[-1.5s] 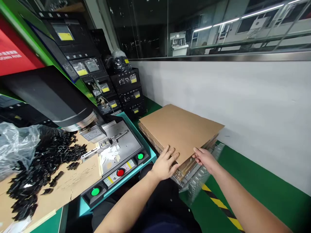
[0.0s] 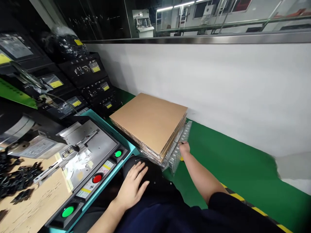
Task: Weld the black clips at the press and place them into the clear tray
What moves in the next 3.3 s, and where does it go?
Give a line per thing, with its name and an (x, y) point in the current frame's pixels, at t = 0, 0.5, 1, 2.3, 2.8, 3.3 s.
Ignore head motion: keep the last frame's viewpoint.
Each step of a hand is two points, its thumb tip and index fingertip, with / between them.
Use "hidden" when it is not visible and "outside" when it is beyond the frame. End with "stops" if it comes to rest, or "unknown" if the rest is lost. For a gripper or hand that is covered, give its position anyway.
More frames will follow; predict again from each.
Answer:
clear plastic tray: (179, 149) (179, 149) hidden (181, 148) (181, 152) (196, 157)
left hand: (146, 182)/(149, 168) (134, 192)/(137, 185) (131, 193)/(133, 185) stops

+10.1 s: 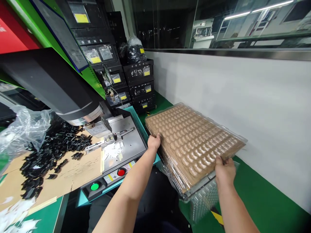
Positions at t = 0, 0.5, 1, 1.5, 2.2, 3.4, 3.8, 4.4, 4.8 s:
clear plastic tray: (193, 140) (189, 141) (61, 153) stops
handful of black clips: hidden hidden hidden hidden hidden hidden hidden (61, 154) (78, 154)
left hand: (159, 134)/(155, 137) (162, 136)/(157, 136) (132, 180)/(135, 173) (101, 160)/(102, 155) (102, 155)/(104, 154) (107, 141)/(108, 136) (70, 148)/(66, 143) (57, 155)/(51, 156) (65, 156)/(64, 153)

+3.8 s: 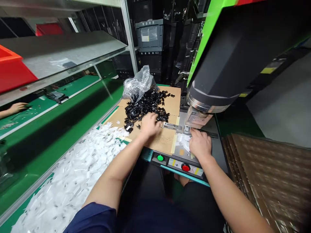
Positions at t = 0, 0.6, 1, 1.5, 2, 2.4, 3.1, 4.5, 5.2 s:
handful of black clips: hidden (146, 119) (158, 127) (153, 130) stops
black clip: hidden hidden hidden hidden (182, 139) (198, 136) hidden (193, 132) (199, 137)
black clip: hidden hidden hidden hidden hidden hidden hidden (187, 131) (181, 133)
left hand: (161, 122)/(159, 116) (147, 119)/(142, 117) (153, 124)/(151, 121) (157, 140)/(155, 137) (160, 142)/(161, 138) (166, 145)/(167, 144) (191, 135)/(188, 131) (187, 156)/(183, 142) (185, 138)/(182, 127)
right hand: (193, 138)/(191, 130) (192, 138)/(191, 130) (192, 137)/(190, 131) (166, 133)/(162, 130) (181, 140)/(181, 138) (202, 140)/(198, 134) (193, 136)/(191, 131) (190, 152)/(195, 140) (195, 138)/(199, 129)

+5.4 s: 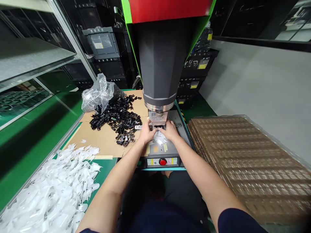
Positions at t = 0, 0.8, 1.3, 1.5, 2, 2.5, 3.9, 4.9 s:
black clip: (164, 127) (163, 144) (164, 148) (164, 149) (165, 150) (165, 151) (164, 152) (154, 143)
black clip: (151, 127) (158, 144) (159, 148) (159, 149) (157, 150) (159, 152) (160, 155) (151, 142)
left hand: (157, 129)/(153, 120) (161, 149)/(158, 143) (162, 153)/(159, 147) (161, 153)/(159, 147) (157, 151)/(159, 145) (158, 152)/(160, 145) (160, 155)/(161, 148) (150, 140)/(149, 140)
right hand: (160, 128)/(163, 119) (162, 147)/(162, 141) (162, 152)/(163, 145) (162, 152)/(164, 146) (166, 149)/(165, 143) (166, 149)/(165, 144) (164, 153)/(167, 153) (151, 145)/(152, 138)

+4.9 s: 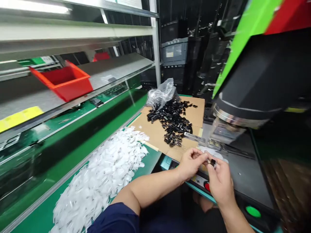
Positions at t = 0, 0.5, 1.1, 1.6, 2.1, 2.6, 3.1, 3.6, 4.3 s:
black clip: (213, 162) (229, 164) (246, 166) (247, 167) stops
left hand: (209, 158)/(204, 157) (94, 68)/(86, 70) (171, 134)/(170, 130) (201, 164)/(200, 163) (197, 160)/(197, 161) (209, 149)/(209, 150) (217, 153)/(215, 148) (212, 157)/(213, 148) (172, 151)/(171, 150)

